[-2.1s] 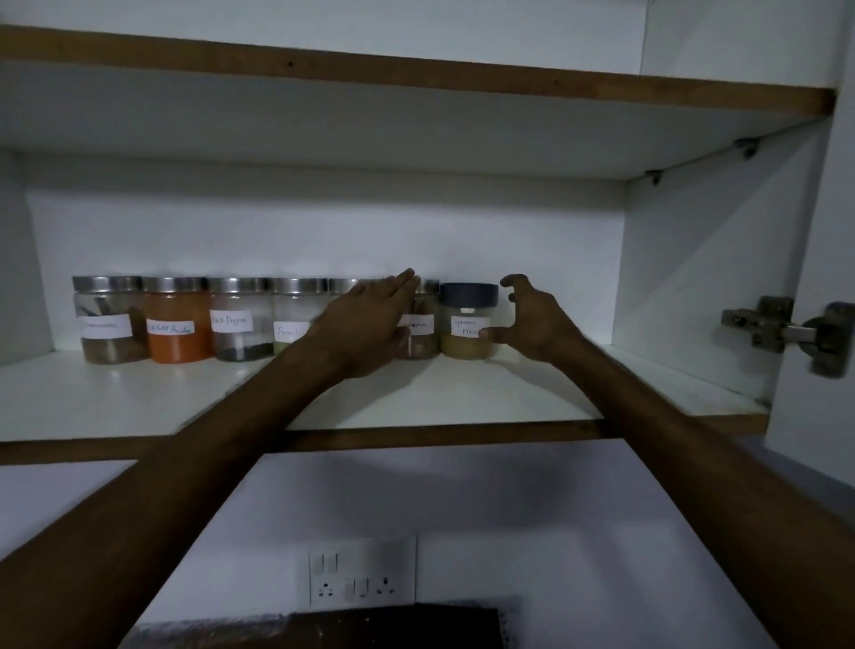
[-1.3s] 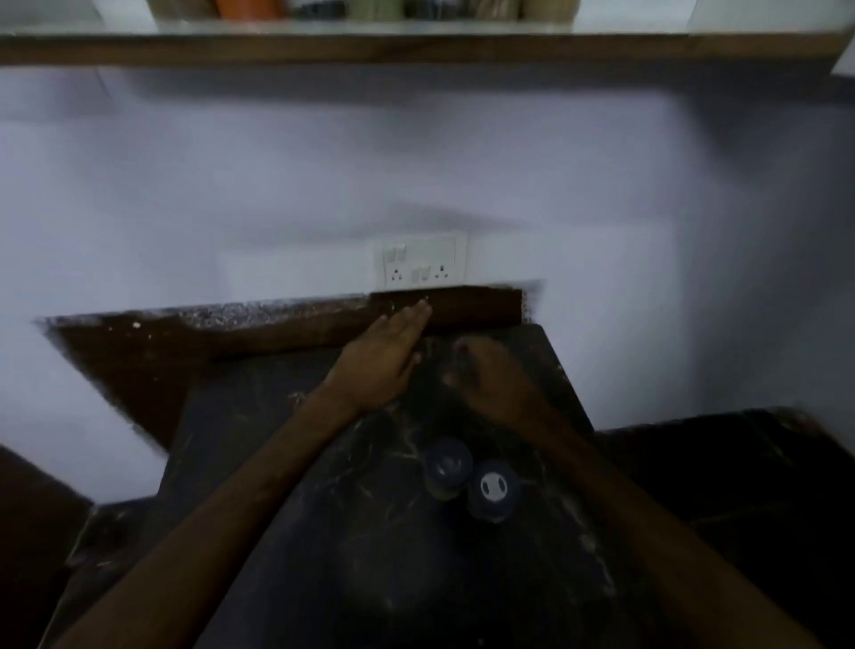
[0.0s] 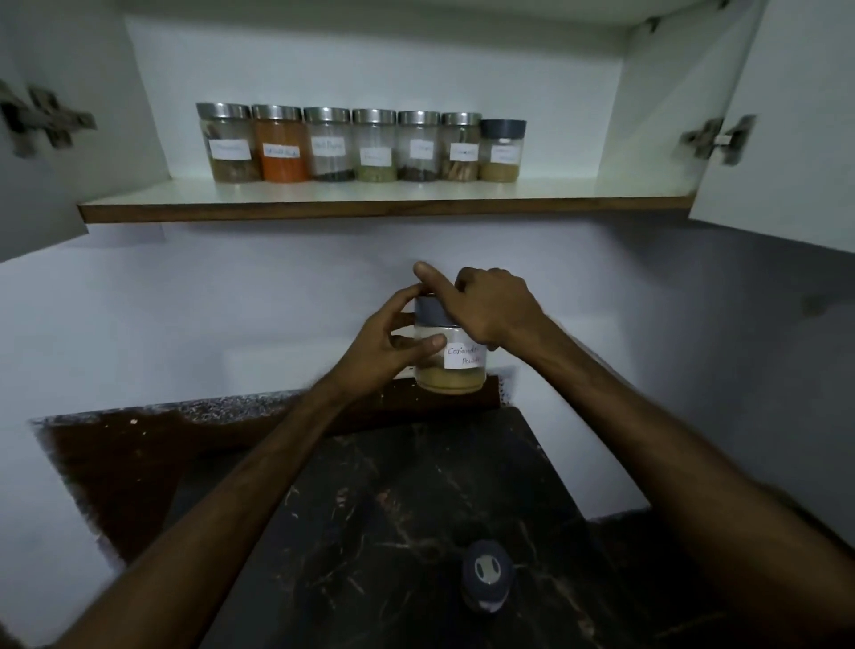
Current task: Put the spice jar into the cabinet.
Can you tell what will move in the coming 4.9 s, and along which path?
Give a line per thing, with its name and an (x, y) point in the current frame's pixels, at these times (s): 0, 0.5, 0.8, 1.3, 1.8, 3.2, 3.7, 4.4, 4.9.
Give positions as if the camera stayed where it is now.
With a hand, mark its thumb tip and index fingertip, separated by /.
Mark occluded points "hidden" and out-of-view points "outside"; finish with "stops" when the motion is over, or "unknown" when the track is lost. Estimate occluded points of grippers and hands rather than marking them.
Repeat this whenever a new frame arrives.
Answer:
coriander powder jar with grey lid: (450, 345) (460, 260) (497, 220) (528, 184) (549, 129) (539, 153) stops
black pepper jar with grey lid: (486, 575) (486, 575) (486, 575) (486, 575) (486, 575) (486, 575) (486, 575) (477, 578) (473, 400)
left hand: (445, 335)/(433, 283) (443, 246)/(441, 192) (482, 203)/(480, 152) (523, 167)/(521, 121) (548, 115)/(546, 68) (496, 168)/(495, 126) (501, 293)/(500, 248) (440, 500)/(461, 452) (483, 431)/(476, 363)
right hand: (425, 268)/(459, 310) (480, 255)/(479, 203) (526, 209)/(519, 159) (561, 171)/(552, 133) (570, 122)/(583, 86) (543, 157)/(567, 128) (524, 293)/(530, 279) (477, 601)/(468, 533) (448, 383)/(478, 367)

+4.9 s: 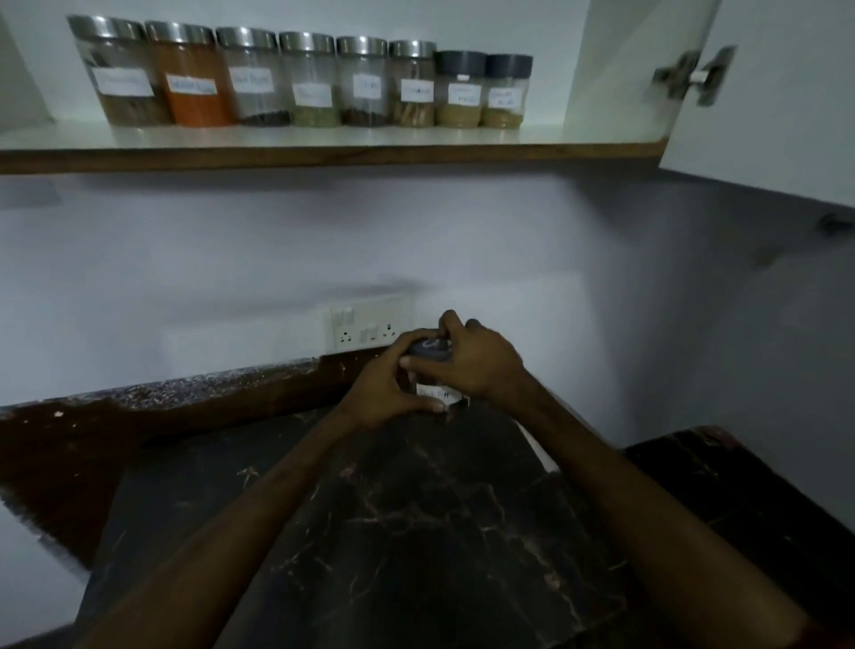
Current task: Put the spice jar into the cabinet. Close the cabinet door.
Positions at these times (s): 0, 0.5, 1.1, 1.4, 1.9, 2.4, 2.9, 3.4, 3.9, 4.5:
black pepper jar with grey lid: (434, 375) (433, 274) (493, 160) (594, 63) (570, 82) (554, 87) stops
left hand: (446, 407)/(437, 334) (406, 249)/(414, 225) (477, 157)/(463, 106) (469, 99)/(459, 49) (512, 79)/(526, 26) (516, 100)/(518, 63) (538, 94)/(536, 28) (428, 90)/(446, 25) (461, 91)/(479, 25) (685, 72)/outside
right hand: (407, 358)/(439, 338) (455, 248)/(458, 209) (478, 196)/(504, 128) (579, 82)/(616, 34) (555, 96)/(575, 67) (543, 99)/(554, 68) (548, 90)/(578, 37) (478, 120)/(464, 62) (487, 110)/(481, 45) (795, 59)/outside

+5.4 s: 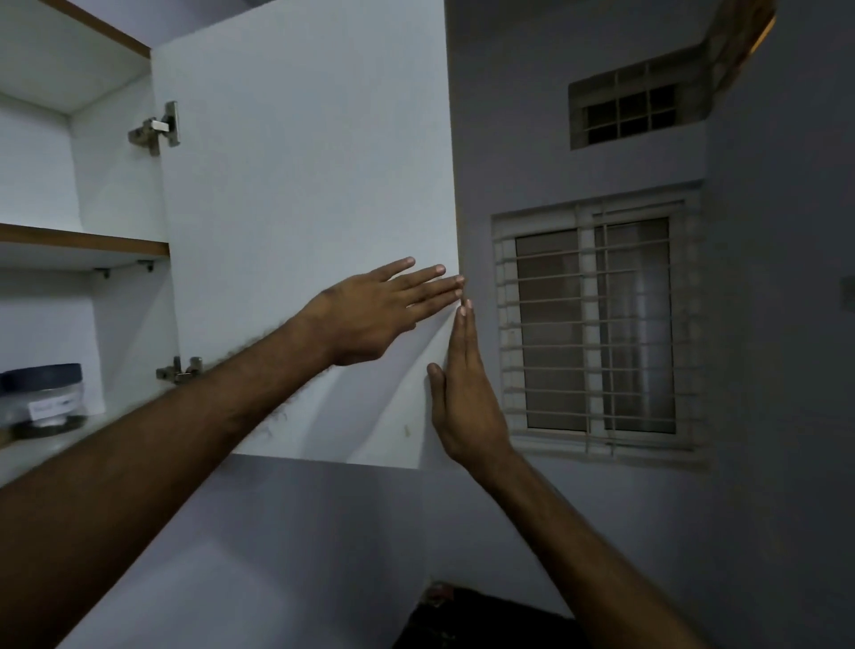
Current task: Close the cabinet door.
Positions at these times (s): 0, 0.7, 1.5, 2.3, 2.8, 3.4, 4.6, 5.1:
wood-grain cabinet door with white inside: (310, 227) (269, 215) outside outside outside outside hidden outside
left hand: (397, 316)/(452, 287) (310, 302)/(375, 280) outside outside outside outside unknown
right hand: (429, 357)/(465, 305) (361, 404)/(385, 333) outside outside outside outside unknown

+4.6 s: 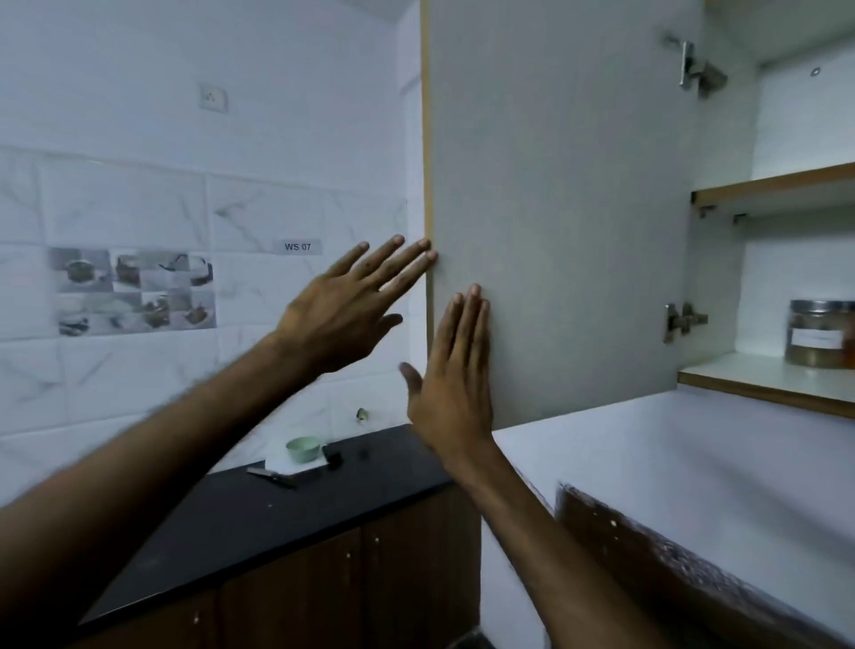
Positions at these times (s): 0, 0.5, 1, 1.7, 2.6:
wood-grain cabinet door with white inside: (558, 201) (599, 186) outside outside outside
left hand: (400, 314)/(425, 251) (544, 323)/(559, 238) outside outside outside
right hand: (404, 358)/(465, 305) (536, 389)/(550, 303) outside outside outside

